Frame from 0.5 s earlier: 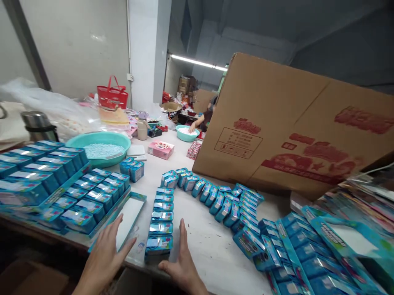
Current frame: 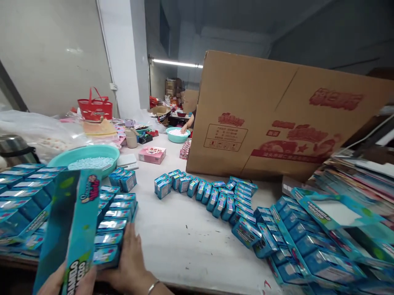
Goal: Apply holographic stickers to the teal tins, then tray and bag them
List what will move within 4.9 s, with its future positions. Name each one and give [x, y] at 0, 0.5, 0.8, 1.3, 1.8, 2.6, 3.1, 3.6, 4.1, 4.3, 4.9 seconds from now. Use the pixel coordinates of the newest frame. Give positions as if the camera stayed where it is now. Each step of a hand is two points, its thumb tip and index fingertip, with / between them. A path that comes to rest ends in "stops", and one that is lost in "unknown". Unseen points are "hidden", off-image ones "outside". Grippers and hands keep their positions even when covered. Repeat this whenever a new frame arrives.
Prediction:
teal cardboard tray: [151, 237] [173, 237] [182, 236] [182, 236] [182, 236] [182, 236] [182, 236] [182, 236] [182, 223] [183, 230] [179, 238]
bunch of teal tins: [163, 185] [163, 185] [165, 181] [158, 204] [166, 223] [168, 254] [180, 250] [182, 238] [183, 224] [183, 228] [176, 239]
bunch of teal tins: [180, 180] [180, 180] [179, 183] [172, 189] [185, 191] [176, 217] [183, 215] [182, 211] [184, 201] [183, 203] [177, 212]
teal tin: hidden hidden hidden hidden hidden [193, 185] [193, 185] [193, 185] [193, 185] [193, 185] [186, 190]
right hand: [98, 282]/[126, 223] [197, 192]/[197, 180] [186, 183]/[170, 169] [173, 198]/[166, 173] [183, 204]/[183, 170] [173, 232]/[174, 197] [191, 216]/[198, 196] [198, 229]/[192, 214] [182, 241]/[196, 219] [202, 215]/[201, 204] [187, 197]/[182, 184]

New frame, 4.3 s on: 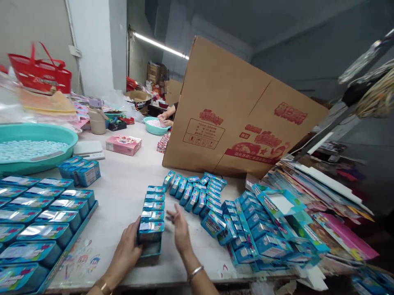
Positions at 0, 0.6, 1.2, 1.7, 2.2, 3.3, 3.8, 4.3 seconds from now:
teal cardboard tray: [152, 225] [147, 234] [150, 226] [149, 224] [149, 224] [87, 230] [88, 228] [90, 226]
bunch of teal tins: [151, 225] [142, 237] [145, 232] [146, 232] [147, 232] [83, 236] [86, 234] [88, 232]
bunch of teal tins: [155, 198] [147, 207] [147, 204] [148, 203] [148, 204] [103, 203] stops
teal tin: [169, 179] [160, 185] [184, 228] [153, 253] [154, 246] [61, 265] [65, 260] [70, 255]
teal cardboard tray: hidden hidden hidden hidden hidden [282, 203] [292, 204] [145, 240]
left hand: [141, 238]/[143, 216] [127, 257]/[129, 231] [136, 252]/[132, 231] [146, 263]/[134, 233] [146, 257]/[134, 234] unknown
right hand: [174, 210]/[174, 199] [160, 192]/[155, 179] [185, 223]/[188, 212] [153, 248]/[163, 244] [155, 256]/[152, 248] [75, 261]/[108, 226] [275, 209]/[285, 198] [146, 290]/[148, 281]

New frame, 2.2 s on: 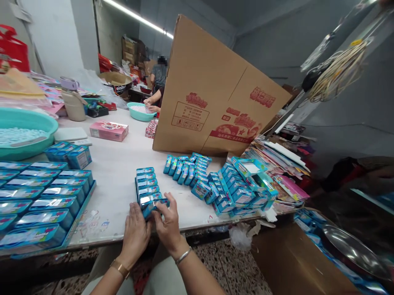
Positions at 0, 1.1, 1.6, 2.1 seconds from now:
teal cardboard tray: [148, 195] [96, 200] [97, 197] [98, 195]
bunch of teal tins: [149, 195] [96, 200] [99, 197] [102, 194]
bunch of teal tins: [146, 178] [104, 180] stops
teal tin: [155, 208] [79, 225] [83, 220] [87, 215]
teal cardboard tray: hidden [250, 165] [256, 165] [147, 206]
right hand: [157, 211]/[154, 206] [91, 222]/[112, 198] [245, 170]/[252, 162] [153, 237]/[154, 231]

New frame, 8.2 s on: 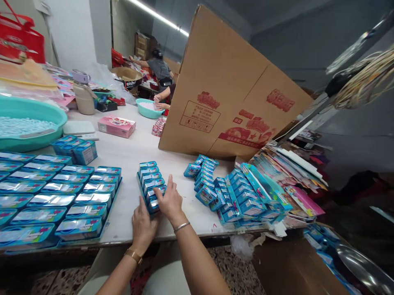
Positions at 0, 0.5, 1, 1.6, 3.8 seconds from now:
teal cardboard tray: [151, 188] [136, 194] [145, 188] stops
bunch of teal tins: [150, 179] [137, 184] stops
teal tin: [155, 205] [130, 212] hidden hidden [120, 215]
teal cardboard tray: [259, 184] [259, 184] [259, 184] [224, 177] [161, 202]
bunch of teal tins: [205, 179] [205, 179] [205, 179] hidden [190, 187]
left hand: [159, 210]/[143, 196] [137, 232]/[114, 217] [182, 209]/[175, 192] [193, 192]/[176, 183] [182, 170]/[182, 177]
right hand: [156, 187]/[169, 177] [136, 198]/[145, 185] [225, 195]/[226, 185] [235, 202]/[231, 201] [196, 177]/[199, 179]

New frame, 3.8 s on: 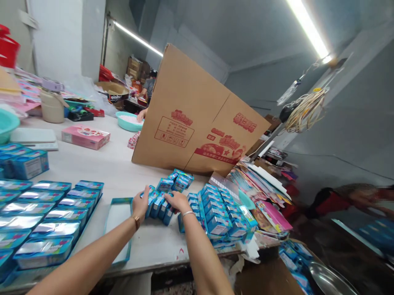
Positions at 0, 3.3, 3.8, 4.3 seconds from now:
bunch of teal tins: [159, 206] [122, 211] hidden hidden
left hand: [149, 186]/[149, 194] [84, 241]/[92, 224] unknown
right hand: [164, 195]/[169, 197] [125, 234]/[140, 215] [165, 218]/[176, 206] [180, 223]/[178, 207]

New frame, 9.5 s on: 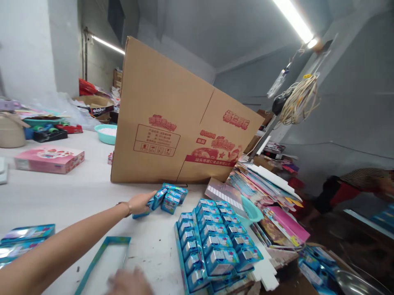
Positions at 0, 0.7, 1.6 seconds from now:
teal cardboard tray: [105, 266] [107, 258] [107, 258]
teal tin: [143, 210] [142, 196] hidden
teal tin: [159, 197] [159, 197] [137, 219]
left hand: [147, 209]/[158, 193] [151, 186]/[147, 185] unknown
right hand: outside/[98, 282] [168, 212]/[172, 196] [142, 226]/[140, 208]

